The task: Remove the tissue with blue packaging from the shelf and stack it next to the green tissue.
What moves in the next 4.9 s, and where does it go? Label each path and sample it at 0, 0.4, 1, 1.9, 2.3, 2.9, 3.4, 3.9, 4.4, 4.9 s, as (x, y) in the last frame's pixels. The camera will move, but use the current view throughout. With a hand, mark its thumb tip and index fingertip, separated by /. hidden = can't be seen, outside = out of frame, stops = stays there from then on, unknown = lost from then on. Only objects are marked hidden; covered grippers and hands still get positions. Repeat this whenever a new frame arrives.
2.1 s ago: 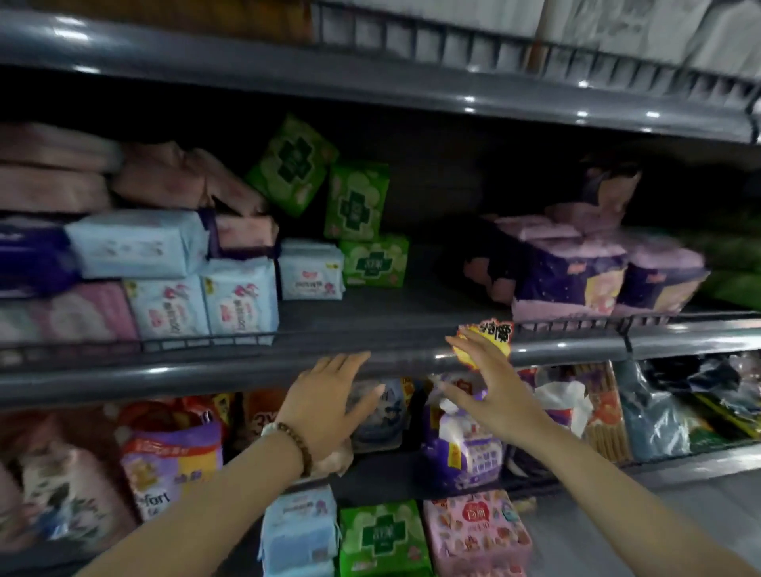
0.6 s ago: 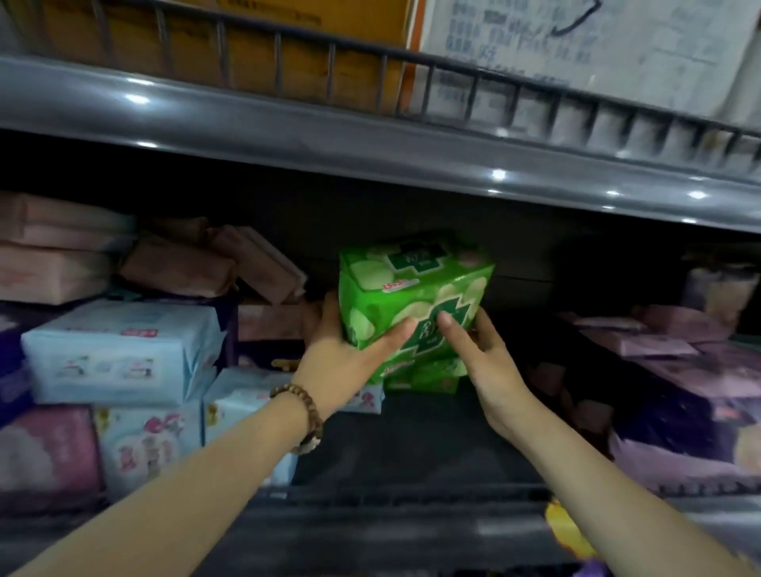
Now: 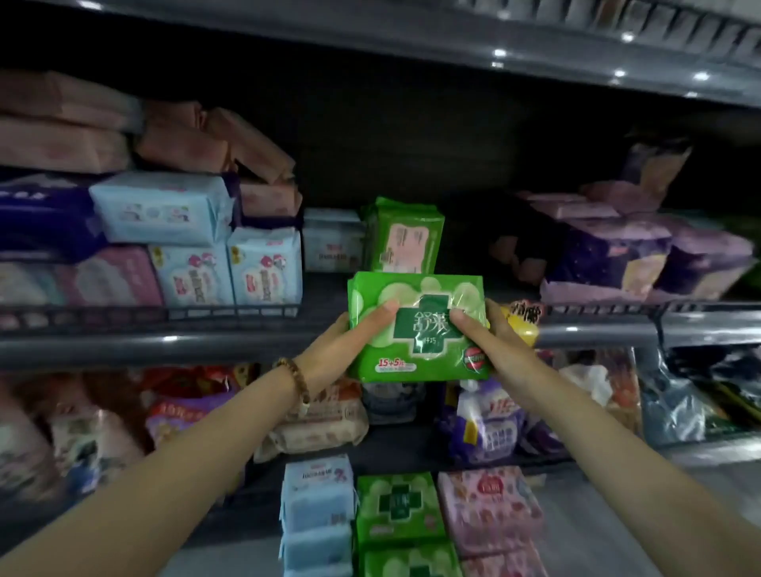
green tissue pack: (419, 326) (409, 485) (389, 484) stops
green tissue pack: (404, 237) (404, 237) (404, 237) (429, 250) (441, 368) (435, 545) outside outside hidden hidden
left hand: (393, 307)/(408, 310) (395, 477)/(383, 478) (374, 442)/(359, 419) (363, 227)/(392, 247) (417, 346)/(414, 346) (403, 552)/(378, 555) outside (380, 551)/(365, 541) (399, 258)/(391, 235) (378, 242)/(361, 213)
right hand: (452, 319)/(456, 297) (433, 468)/(432, 469) (436, 420)/(446, 396) (489, 227)/(453, 237) (486, 384)/(491, 349) (475, 554)/(459, 534) (446, 563)/(443, 542) (456, 543)/(462, 505) (441, 274)/(452, 247) (406, 229)/(424, 222)

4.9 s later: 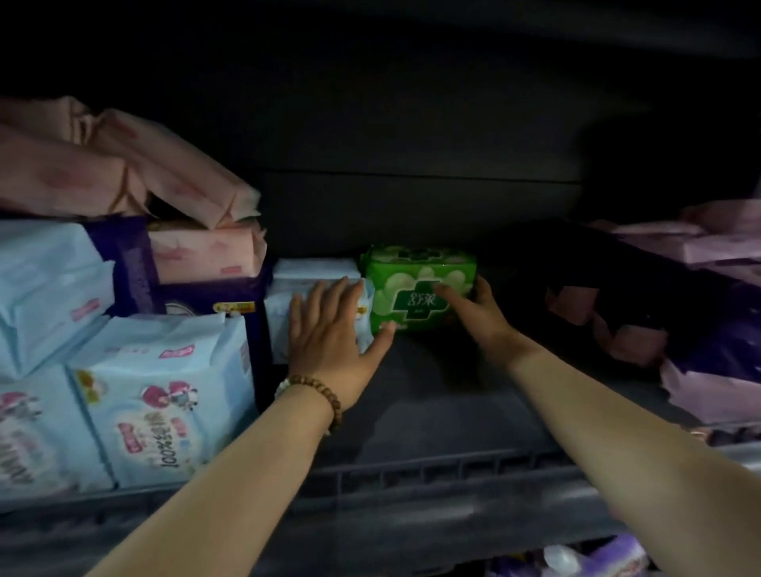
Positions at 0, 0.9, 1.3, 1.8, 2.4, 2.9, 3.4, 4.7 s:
green tissue pack: (419, 289) (417, 300) (480, 321) outside outside outside stops
light blue tissue pack: (167, 399) (167, 399) (167, 399) (167, 399) (167, 399) (167, 399) (167, 399) outside
left hand: (391, 318)/(361, 270) (389, 314)/(366, 281) (403, 312)/(360, 287) outside outside outside outside outside
right hand: (432, 288)/(457, 274) (415, 311)/(458, 287) (489, 323)/(526, 297) outside outside outside (177, 479)/(271, 348) outside

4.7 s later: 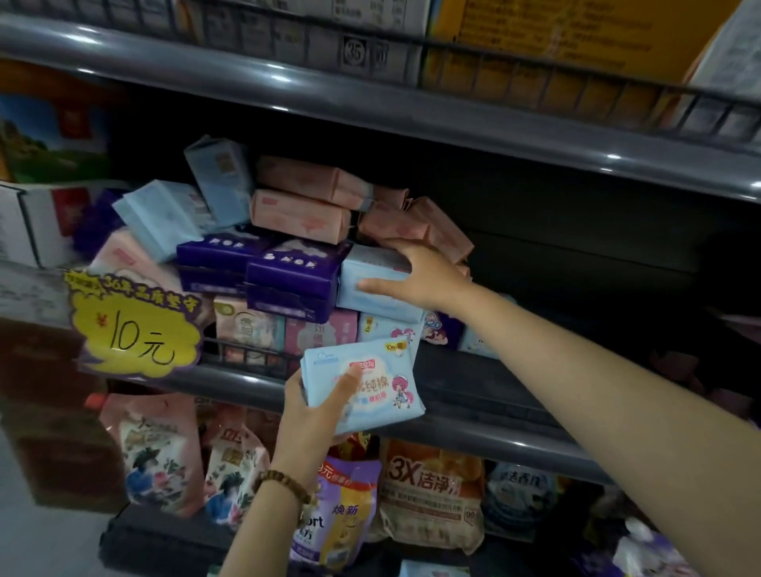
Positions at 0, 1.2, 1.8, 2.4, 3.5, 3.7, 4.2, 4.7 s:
light blue tissue pack: (363, 384) (517, 544) (517, 563) (448, 573) outside outside outside outside
light blue tissue pack: (378, 283) (639, 566) outside (537, 554) outside outside outside outside
left hand: (364, 370)/(332, 362) (498, 488)/(514, 525) (507, 508)/(504, 539) (449, 490)/(459, 538) outside outside outside outside
right hand: (357, 280)/(379, 241) (692, 523)/(618, 526) outside (563, 534)/(532, 523) outside outside outside outside

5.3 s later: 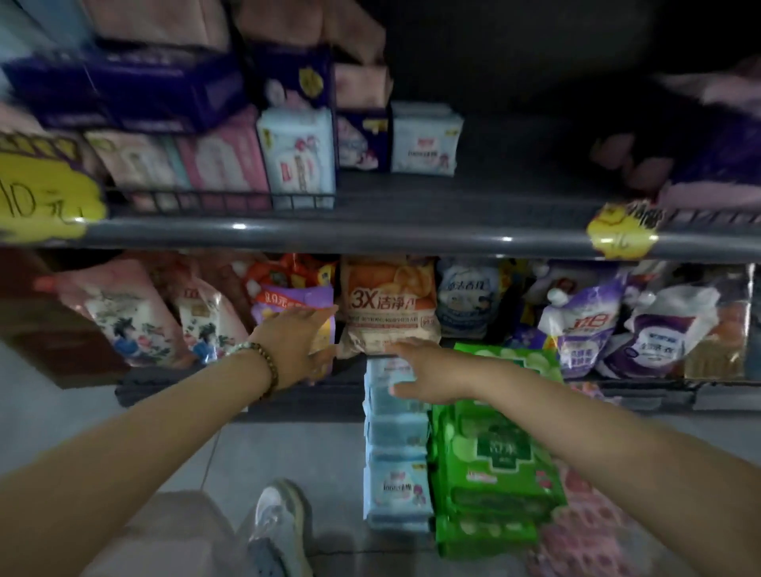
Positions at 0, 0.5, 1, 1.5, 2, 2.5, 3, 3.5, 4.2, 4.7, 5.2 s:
light blue tissue pack: (297, 157) (297, 157) (296, 159) (300, 164) (336, 128) (347, 323) (358, 463) (394, 481) stops
light blue tissue pack: (426, 144) (426, 144) (424, 143) (419, 155) (488, 79) (395, 293) (375, 426) (398, 446) (400, 439) (396, 431) (396, 431)
left hand: (341, 344)/(338, 301) (390, 165)/(378, 128) (374, 148)/(348, 96) (324, 172)/(314, 108) (337, 99)/(334, 128) (359, 260)/(381, 301) (362, 397)/(370, 428) (381, 433)/(391, 454) (387, 422)/(398, 437) (360, 386)/(358, 397) (370, 176)/(359, 142)
right hand: (387, 384)/(380, 337) (444, 177)/(463, 133) (417, 154)/(450, 134) (415, 160)/(452, 137) (538, 50)/(496, 75) (430, 270)/(392, 280) (394, 402)/(377, 422) (407, 429)/(417, 429) (385, 453)/(400, 419) (388, 419)/(396, 382) (463, 181)/(470, 160)

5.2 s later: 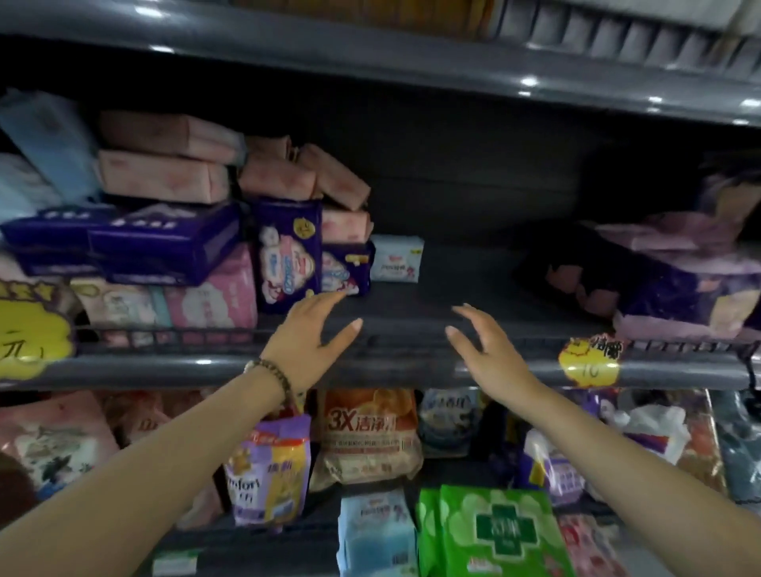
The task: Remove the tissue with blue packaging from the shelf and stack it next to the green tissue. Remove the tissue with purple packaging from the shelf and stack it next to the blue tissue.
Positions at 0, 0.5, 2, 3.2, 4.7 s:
light blue tissue pack: (396, 258) (396, 258) (387, 462) outside hidden
left hand: (358, 322)/(346, 286) (385, 292)/(361, 252) (366, 482)/(371, 478) outside (222, 480)/(223, 410)
right hand: (445, 326)/(448, 302) (412, 268)/(441, 255) (414, 471)/(400, 453) outside (335, 496)/(327, 436)

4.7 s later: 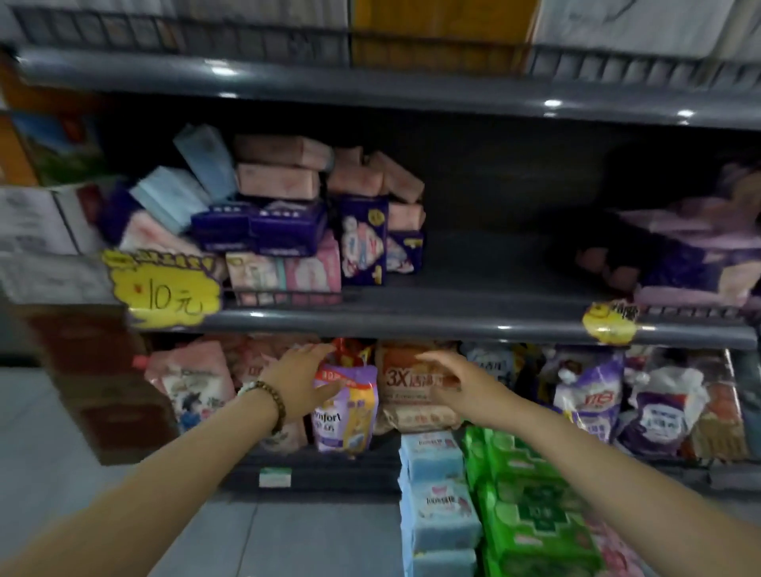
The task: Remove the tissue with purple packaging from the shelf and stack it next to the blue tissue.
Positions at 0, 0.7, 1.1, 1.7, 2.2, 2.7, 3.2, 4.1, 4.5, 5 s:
purple tissue pack: (288, 227) (288, 227) (314, 227) (329, 233) (344, 214) (397, 229) (427, 260) (322, 371) (311, 491) (351, 521)
purple tissue pack: (221, 226) (221, 226) (248, 218) (271, 232) (245, 197) (267, 200) (332, 273) (311, 409) (308, 531) (348, 548)
left hand: (345, 379)/(336, 340) (243, 223)/(218, 201) (244, 219)/(242, 208) (276, 255)/(262, 201) (248, 217)/(243, 180) (255, 207)/(244, 195) (311, 265)/(311, 283) (299, 363)/(303, 377) (293, 473)/(291, 496) (328, 506)/(321, 522)
right hand: (421, 388)/(412, 355) (265, 240)/(286, 202) (290, 236)/(301, 209) (324, 273)/(318, 216) (352, 236)/(353, 185) (409, 209)/(426, 196) (467, 237)/(451, 249) (356, 339)/(348, 352) (331, 459)/(333, 481) (373, 488)/(387, 500)

